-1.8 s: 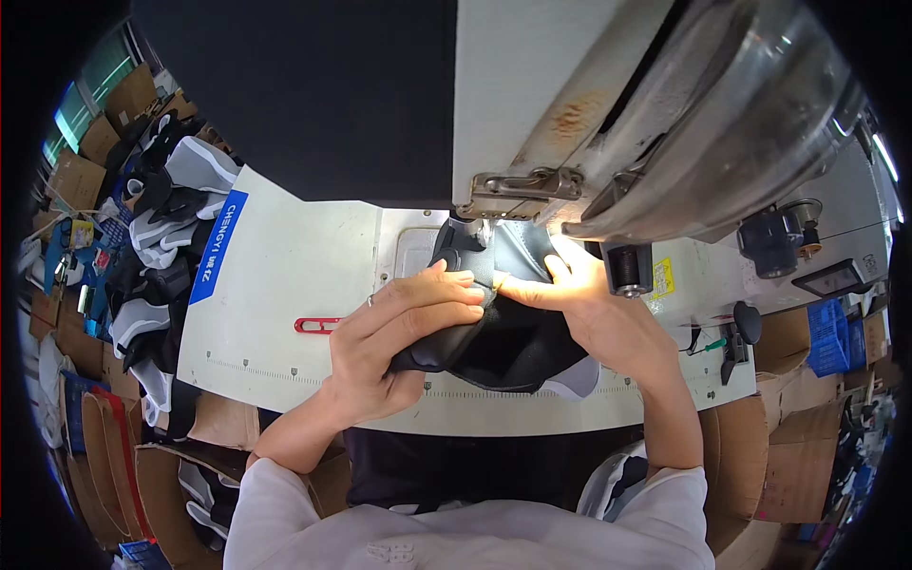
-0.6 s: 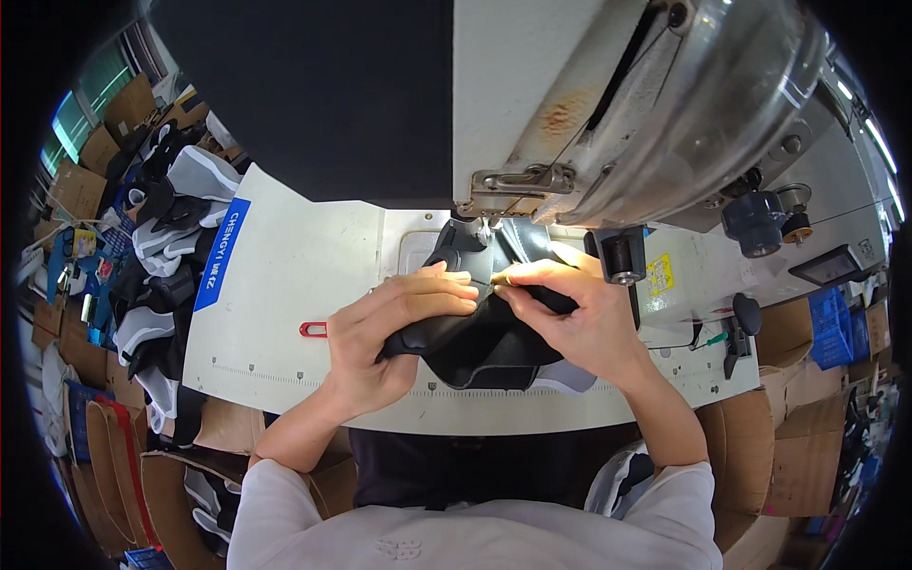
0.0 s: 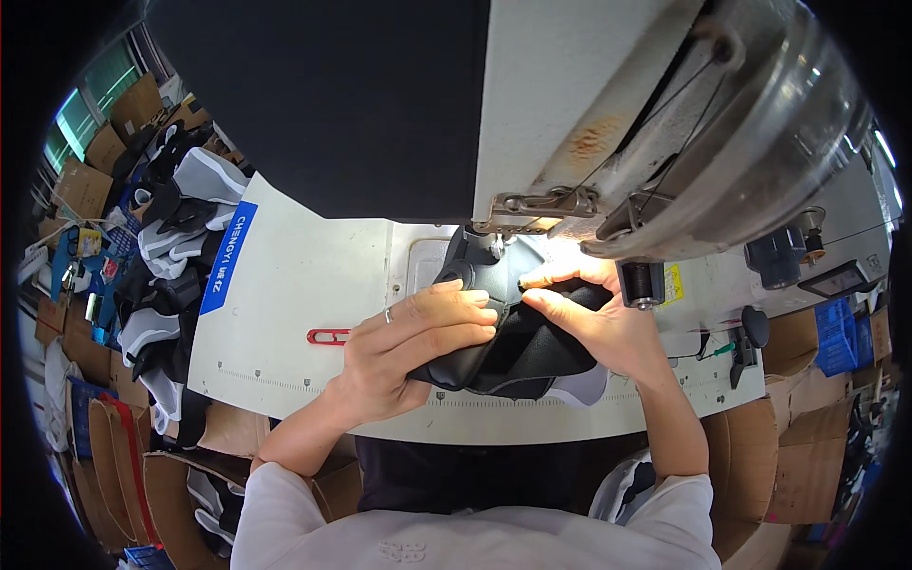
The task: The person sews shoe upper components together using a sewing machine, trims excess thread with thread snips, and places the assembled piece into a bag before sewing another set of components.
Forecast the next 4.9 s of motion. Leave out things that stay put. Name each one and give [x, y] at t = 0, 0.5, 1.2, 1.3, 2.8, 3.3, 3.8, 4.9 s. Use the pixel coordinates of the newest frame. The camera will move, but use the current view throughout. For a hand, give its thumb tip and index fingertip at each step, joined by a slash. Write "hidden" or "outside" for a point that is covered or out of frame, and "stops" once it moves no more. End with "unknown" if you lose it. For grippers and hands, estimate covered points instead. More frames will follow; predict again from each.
black shoe upper with grey-white lining: [513, 328] [518, 321] [520, 317] [519, 317] [340, 231] [452, 275] [453, 273] [466, 278]
left hand: [424, 356]/[486, 326] [420, 326]/[483, 296] [424, 320]/[483, 284] [423, 319]/[482, 283] [314, 194]/[309, 168] [442, 311]/[474, 300] [452, 309]/[471, 301] [440, 294]/[466, 275]
right hand: [529, 298]/[534, 283] [538, 276]/[545, 257] [545, 278]/[545, 256] [546, 276]/[547, 256] [586, 259]/[585, 249] [524, 252]/[541, 231] [526, 270]/[536, 225] [543, 247]/[545, 242]

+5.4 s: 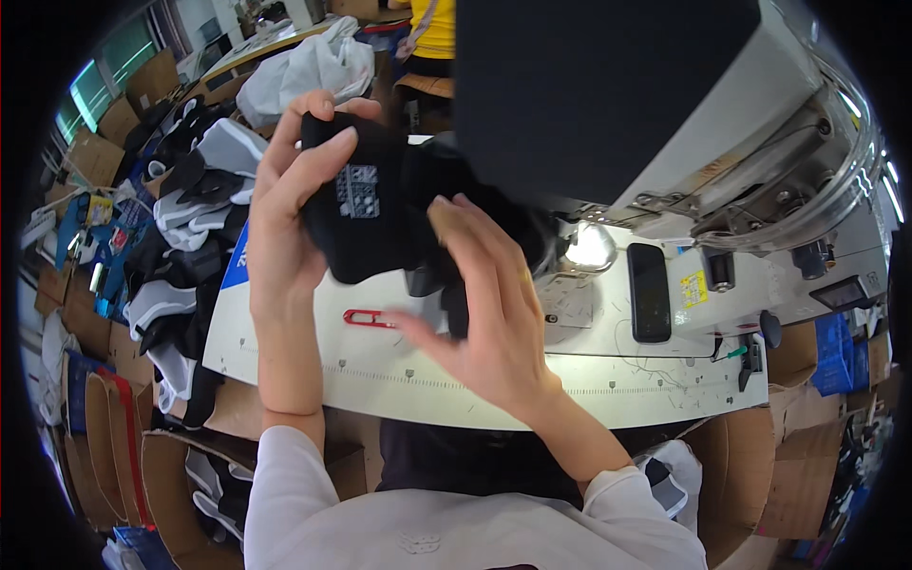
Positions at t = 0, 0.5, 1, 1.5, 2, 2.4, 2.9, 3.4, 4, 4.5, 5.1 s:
black shoe upper with grey-white lining: [399, 207] [491, 372] [559, 368] [578, 368] [543, 405] [533, 384] [523, 345] [516, 344] [503, 340] [497, 336] [569, 339]
left hand: [342, 135]/[340, 105] [495, 296]/[485, 247] [532, 284]/[513, 258] [548, 266]/[533, 267] [539, 321]/[524, 303] [547, 245]/[536, 256] [516, 224]/[520, 216] [526, 223]/[526, 214] [519, 203]/[521, 200] [501, 192]/[507, 187] [478, 228]/[480, 221]
right hand: [431, 290]/[446, 269] [515, 368]/[535, 349] [634, 379]/[628, 373] [630, 346]/[594, 329] [582, 408]/[618, 366] [565, 311]/[558, 323] [567, 291]/[558, 284] [559, 287]/[551, 286] [554, 282]/[550, 279] [559, 272]/[552, 283] [572, 363]/[586, 336]

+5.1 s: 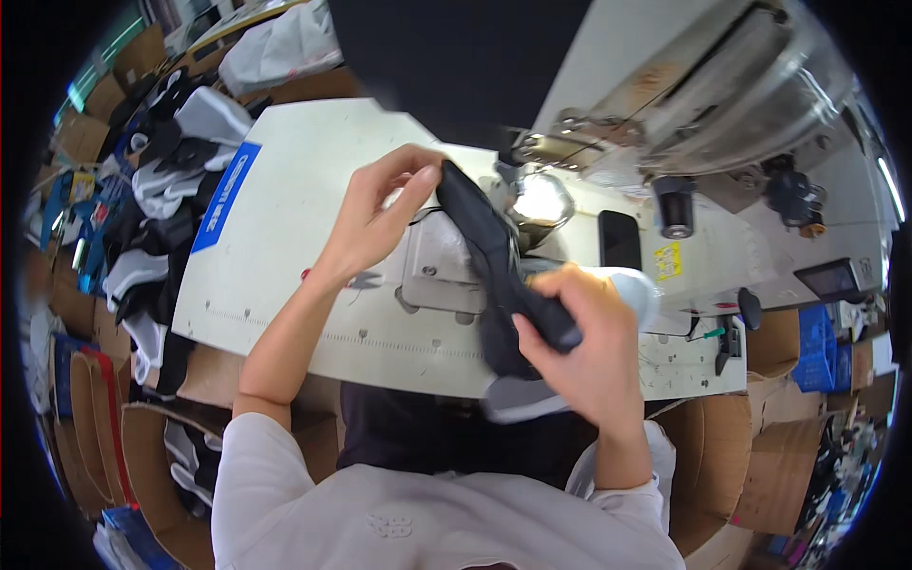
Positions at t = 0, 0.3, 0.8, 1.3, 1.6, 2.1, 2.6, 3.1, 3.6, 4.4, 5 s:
black shoe upper with grey-white lining: [520, 299] [465, 324] [462, 332] [477, 331] [483, 334] [615, 360] [599, 482] hidden hidden hidden hidden
red thread snips: [356, 281] [337, 291] [383, 352] [407, 285] [434, 300] [344, 244] [318, 238] [293, 233] stops
black shoe upper with grey-white lining: [214, 117] [214, 117] [214, 117] [214, 117] [214, 117] [214, 117] [214, 117] [214, 117] [208, 118] [313, 7] [397, 102]
left hand: [429, 182]/[434, 176] [325, 300]/[331, 278] [376, 357]/[370, 341] [416, 288]/[409, 279] [438, 303]/[432, 286] [344, 256]/[336, 227] [336, 256]/[306, 215] [229, 253]/[200, 232] [233, 129]/[219, 127] [361, 87]/[370, 52] [444, 178]/[452, 125]
right hand: [522, 326]/[537, 296] [445, 380]/[442, 373] [443, 386]/[438, 376] [459, 380]/[474, 320] [450, 381]/[507, 290] [572, 406]/[588, 380] [567, 505]/[594, 497] [661, 444]/[670, 448] [662, 436]/[671, 432] [609, 167]/[594, 175] [565, 124]/[555, 138]

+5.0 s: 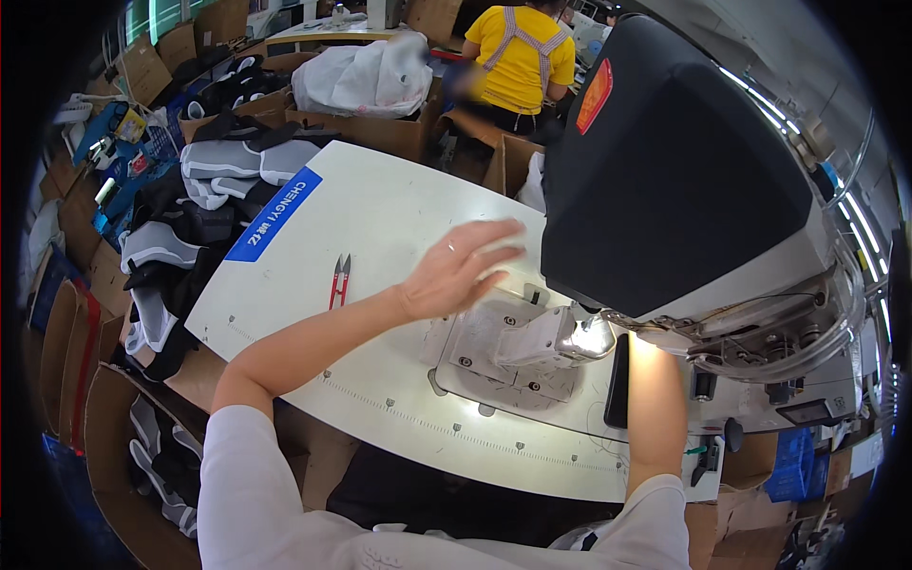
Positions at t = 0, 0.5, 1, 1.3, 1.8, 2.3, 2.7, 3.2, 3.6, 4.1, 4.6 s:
black shoe upper with grey-white lining: [478, 201] [504, 272] [510, 336] [555, 373] [520, 335] [558, 335] [559, 330] [577, 349] [578, 343] [563, 374] [571, 378]
left hand: [505, 284]/[531, 244] [522, 261]/[566, 214] [501, 293]/[531, 281] [516, 353]/[537, 346] [514, 329]/[532, 315] [503, 329]/[528, 307] [497, 321]/[515, 307] [520, 347]/[543, 341] [522, 347]/[536, 339] [527, 361]/[545, 348] [522, 353]/[542, 340]
right hand: [612, 251]/[598, 260] [630, 260]/[618, 272] [633, 294]/[618, 306] [607, 349]/[623, 345] [615, 317]/[621, 315] [615, 347]/[621, 346] [623, 343]/[621, 345] [593, 375]/[595, 360] [598, 370]/[607, 362] [565, 370]/[588, 337] [564, 362]/[583, 348]

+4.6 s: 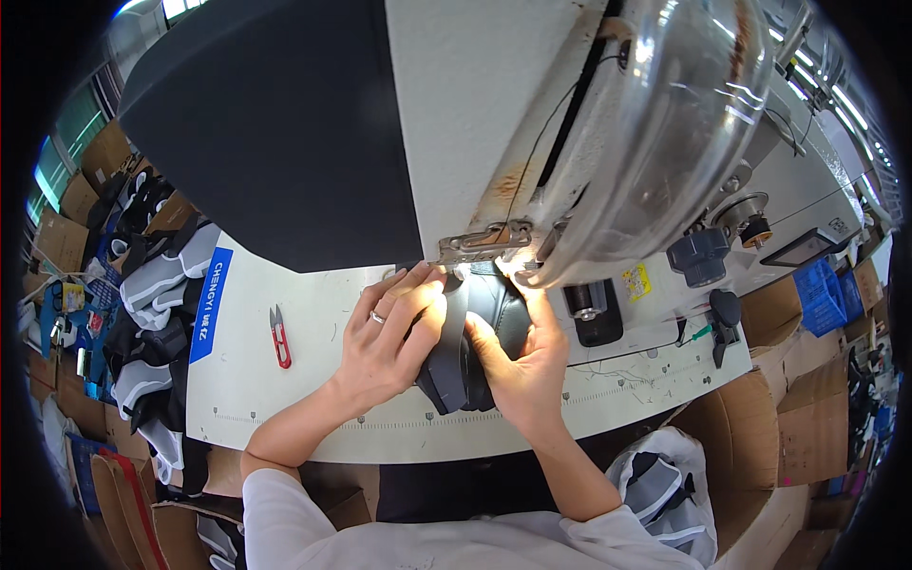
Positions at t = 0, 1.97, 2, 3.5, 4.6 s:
black shoe upper with grey-white lining: [470, 335] [470, 322] [470, 322] [452, 287] [439, 277]
left hand: [428, 327]/[436, 306] [432, 340]/[449, 320] [432, 341]/[449, 321] [428, 331]/[451, 313] [431, 303]/[443, 290]
right hand: [471, 317]/[491, 292] [483, 303]/[502, 276] [483, 303]/[501, 276] [496, 319]/[494, 304] [481, 306]/[493, 292]

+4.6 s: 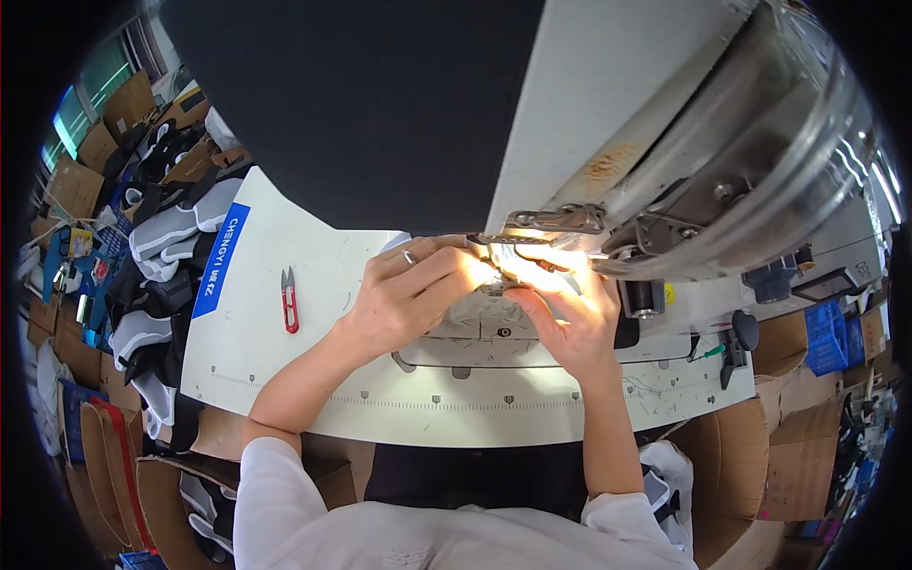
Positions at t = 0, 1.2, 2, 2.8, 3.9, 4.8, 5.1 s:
black shoe upper with grey-white lining: [470, 256] [384, 351] [345, 379] [456, 359] [458, 346] [458, 355] [460, 346]
left hand: [459, 283]/[474, 271] [400, 391]/[396, 309] [225, 432]/[250, 368] [443, 302]/[429, 298] [449, 272]/[446, 266] [463, 441]/[475, 416] [480, 455]/[491, 414]
right hand: [509, 293]/[523, 280] [403, 411]/[391, 382] [401, 344]/[390, 338] [528, 300]/[530, 290] [527, 288]/[528, 275] [535, 344]/[517, 325] [537, 337]/[516, 318]

